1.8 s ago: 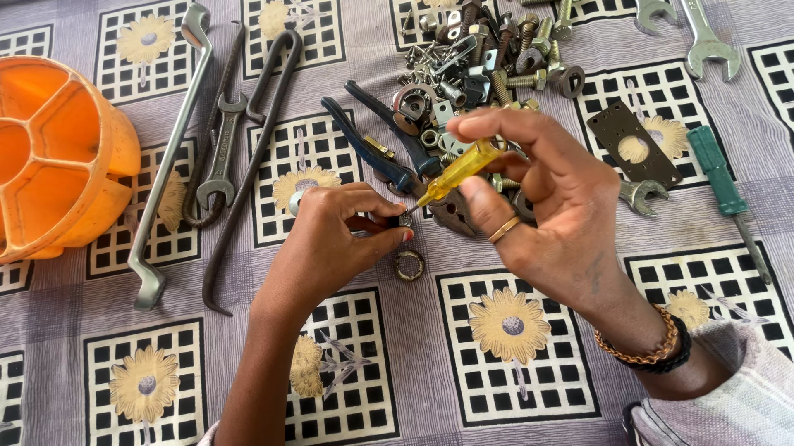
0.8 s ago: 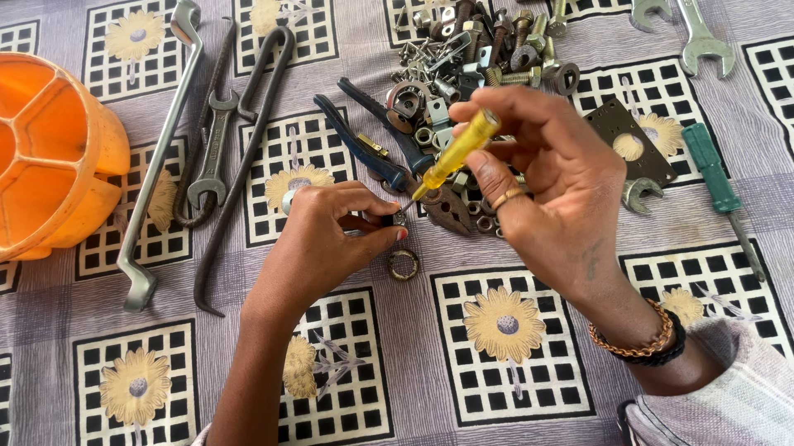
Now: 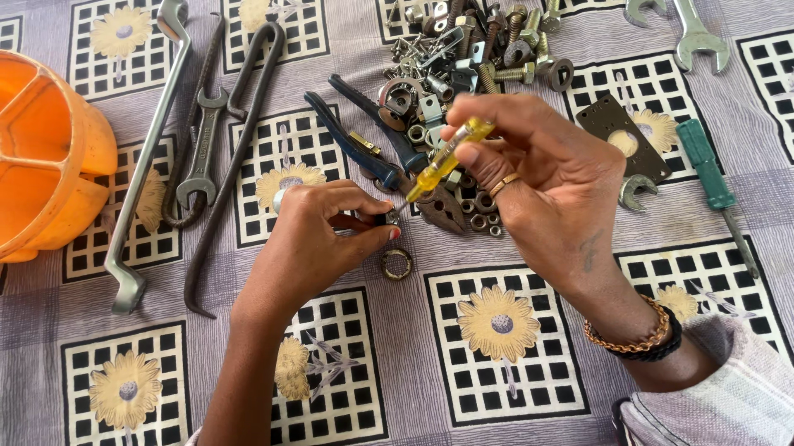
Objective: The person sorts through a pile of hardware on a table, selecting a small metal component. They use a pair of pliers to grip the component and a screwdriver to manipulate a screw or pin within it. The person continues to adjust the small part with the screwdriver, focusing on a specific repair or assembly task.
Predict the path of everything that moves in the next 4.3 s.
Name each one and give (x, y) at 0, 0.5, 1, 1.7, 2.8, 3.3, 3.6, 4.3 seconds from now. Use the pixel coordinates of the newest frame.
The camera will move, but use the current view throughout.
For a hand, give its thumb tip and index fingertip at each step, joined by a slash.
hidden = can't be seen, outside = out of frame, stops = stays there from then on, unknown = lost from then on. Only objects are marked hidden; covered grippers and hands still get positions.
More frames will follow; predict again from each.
yellow screwdriver: (442, 162) (467, 206) (438, 211) (454, 220) stops
small cylindrical metal component: (391, 218) (376, 212) (346, 201) (308, 179) (344, 205) (357, 231) (358, 232) (348, 204)
left hand: (391, 236)/(389, 218) (384, 225)/(390, 205) (351, 221)/(364, 187) (301, 195)/(298, 143) (326, 208)/(337, 196) (343, 224)/(355, 217) (346, 226)/(357, 215) (342, 222)/(349, 189)
right hand: (462, 147)/(457, 116) (449, 211)/(416, 195) (443, 226)/(429, 199) (369, 229)/(350, 222) (385, 251)/(374, 229) (374, 246)/(359, 219) (385, 238)/(368, 211) (415, 223)/(403, 221)

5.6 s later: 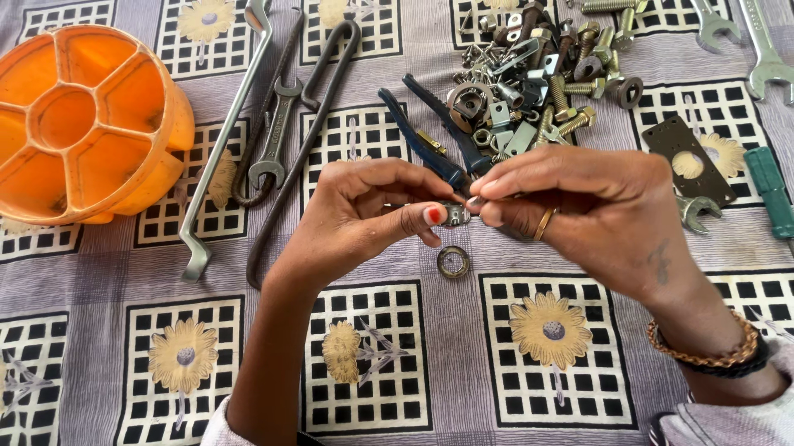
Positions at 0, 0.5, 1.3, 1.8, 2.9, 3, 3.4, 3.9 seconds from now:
small cylindrical metal component: (455, 214) (454, 218) (454, 218) (454, 215) (453, 195) (455, 195) (452, 207) (455, 216)
left hand: (439, 216)/(447, 195) (441, 210)/(447, 201) (438, 211)/(450, 200) (437, 207)/(447, 193) (435, 194)/(443, 176) (439, 195)/(445, 177) (438, 208)/(446, 192) (443, 215)/(453, 196)
right hand: (496, 215)/(489, 194) (481, 235)/(468, 214) (473, 235)/(465, 205) (471, 243)/(461, 205) (470, 220)/(466, 184) (468, 218)/(462, 186) (471, 219)/(467, 197) (474, 227)/(470, 205)

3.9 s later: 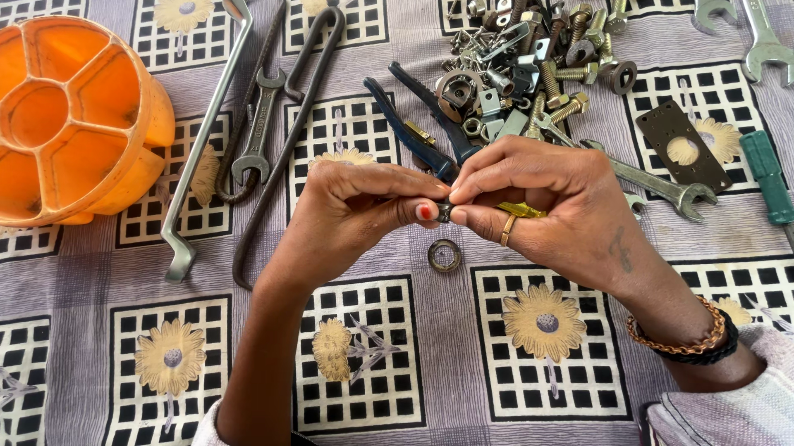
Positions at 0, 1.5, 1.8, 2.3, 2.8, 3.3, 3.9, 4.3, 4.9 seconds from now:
small cylindrical metal component: (444, 211) (412, 167) (421, 174) (448, 192) (455, 201) (452, 199) (447, 189) stops
left hand: (432, 210)/(442, 190) (393, 172)/(399, 151) (404, 173)/(412, 160) (434, 192)/(439, 186) (447, 198)/(453, 192) (441, 192)/(449, 193) (436, 179)/(447, 181) stops
right hand: (464, 221)/(459, 199) (446, 269)/(442, 255) (456, 266)/(450, 258) (467, 213)/(467, 211) (469, 201)/(466, 192) (468, 197)/(462, 192) (464, 196)/(457, 176) (464, 202)/(456, 176) (466, 205)/(453, 179)

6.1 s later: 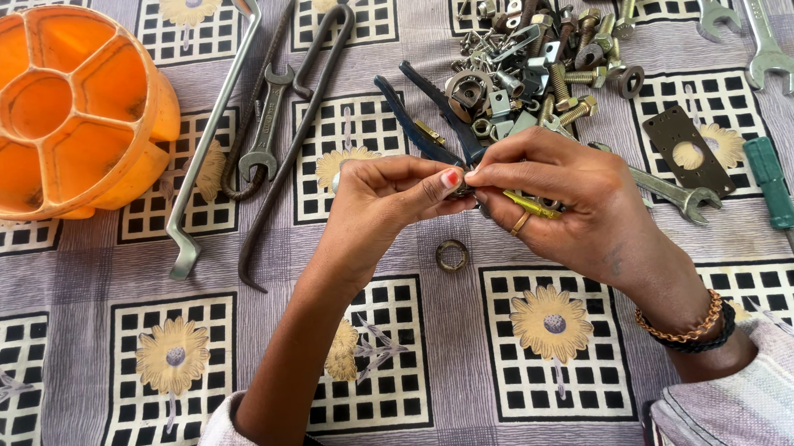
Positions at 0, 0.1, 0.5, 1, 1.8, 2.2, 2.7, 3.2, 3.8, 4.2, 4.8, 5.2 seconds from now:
yellow screwdriver: (532, 206) (532, 206) (532, 206) (506, 198) (597, 113) (582, 121) (574, 125) (569, 131) (565, 133) (572, 139) (570, 144) (584, 134)
small cylindrical metal component: (459, 185) (466, 185) (462, 185) (459, 182) (471, 194) (472, 202) (474, 204) (475, 209) (477, 211) (475, 209) (472, 203) (472, 194)
left hand: (450, 178)/(461, 174) (450, 179)/(461, 174) (450, 176)/(461, 173) (449, 176)/(455, 174) (456, 187)/(466, 186) (461, 193)/(471, 192) (463, 195)/(474, 196) (467, 198)/(475, 201) (468, 202)/(474, 200) (466, 199)/(473, 198) (460, 195)/(467, 191) (457, 189)/(466, 168)
right hand: (485, 203)/(473, 174) (486, 200)/(476, 172) (483, 203)/(474, 176) (500, 179)/(499, 162) (606, 117)/(636, 93) (592, 133)/(610, 100) (586, 134)/(598, 93) (580, 134)/(590, 103) (565, 150)/(604, 60) (547, 158)/(624, 74) (610, 146)/(606, 92) (628, 131)/(654, 87)

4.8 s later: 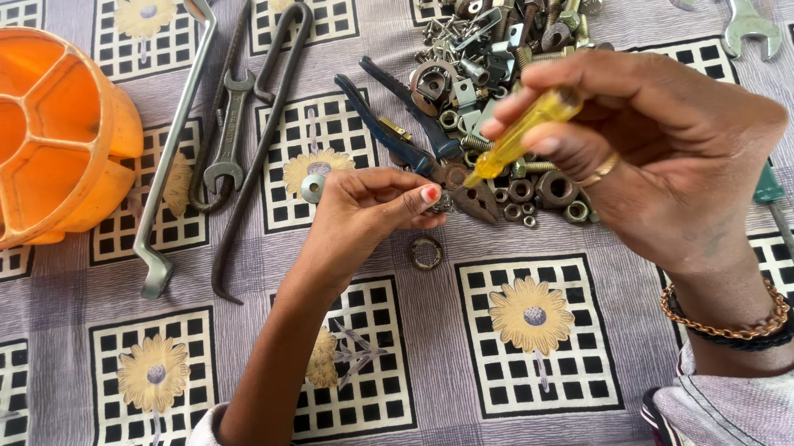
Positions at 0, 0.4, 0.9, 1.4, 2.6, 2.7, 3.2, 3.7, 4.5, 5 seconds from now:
yellow screwdriver: (516, 139) (531, 127) (515, 144) (460, 172) (459, 184) (457, 182) (453, 183) (446, 176) (447, 169) (449, 169)
small cylindrical metal component: (440, 201) (439, 192) (422, 210) (384, 213) (376, 206) stops
left hand: (427, 193)/(436, 189) (423, 188)/(432, 167) (419, 223)/(423, 201) (386, 230)/(390, 203) (374, 219)/(376, 197) stops
right hand: (542, 140)/(536, 87) (560, 124)/(584, 78) (532, 130)/(549, 70) (455, 193)/(450, 137) (473, 199)/(468, 174) (471, 198)/(466, 173) (470, 198)/(461, 175) (447, 184)/(457, 164) (479, 176)/(476, 130) (489, 143)/(484, 126)

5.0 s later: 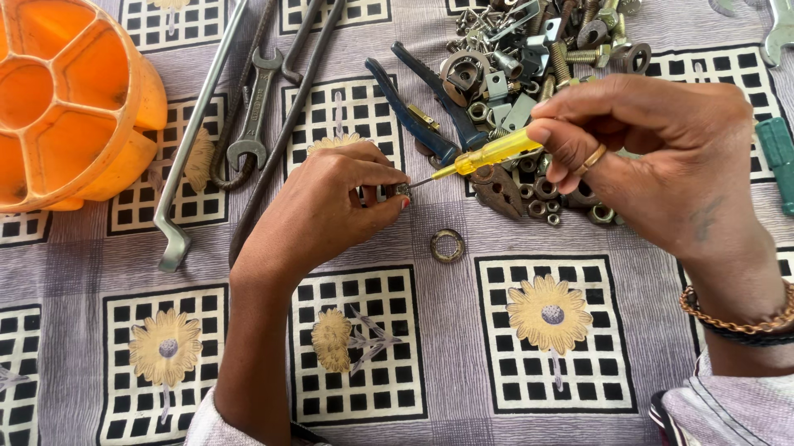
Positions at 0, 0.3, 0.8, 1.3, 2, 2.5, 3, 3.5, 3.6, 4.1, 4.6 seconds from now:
right hand: (538, 127)/(534, 109) (542, 147)/(539, 106) (537, 143)/(534, 114) (544, 145)/(548, 99) (549, 147)/(535, 114) (583, 173)/(530, 135) (584, 172)/(527, 135) (577, 167)/(526, 133) (581, 165)/(526, 130) (589, 167)/(527, 128) (583, 163)/(523, 131)

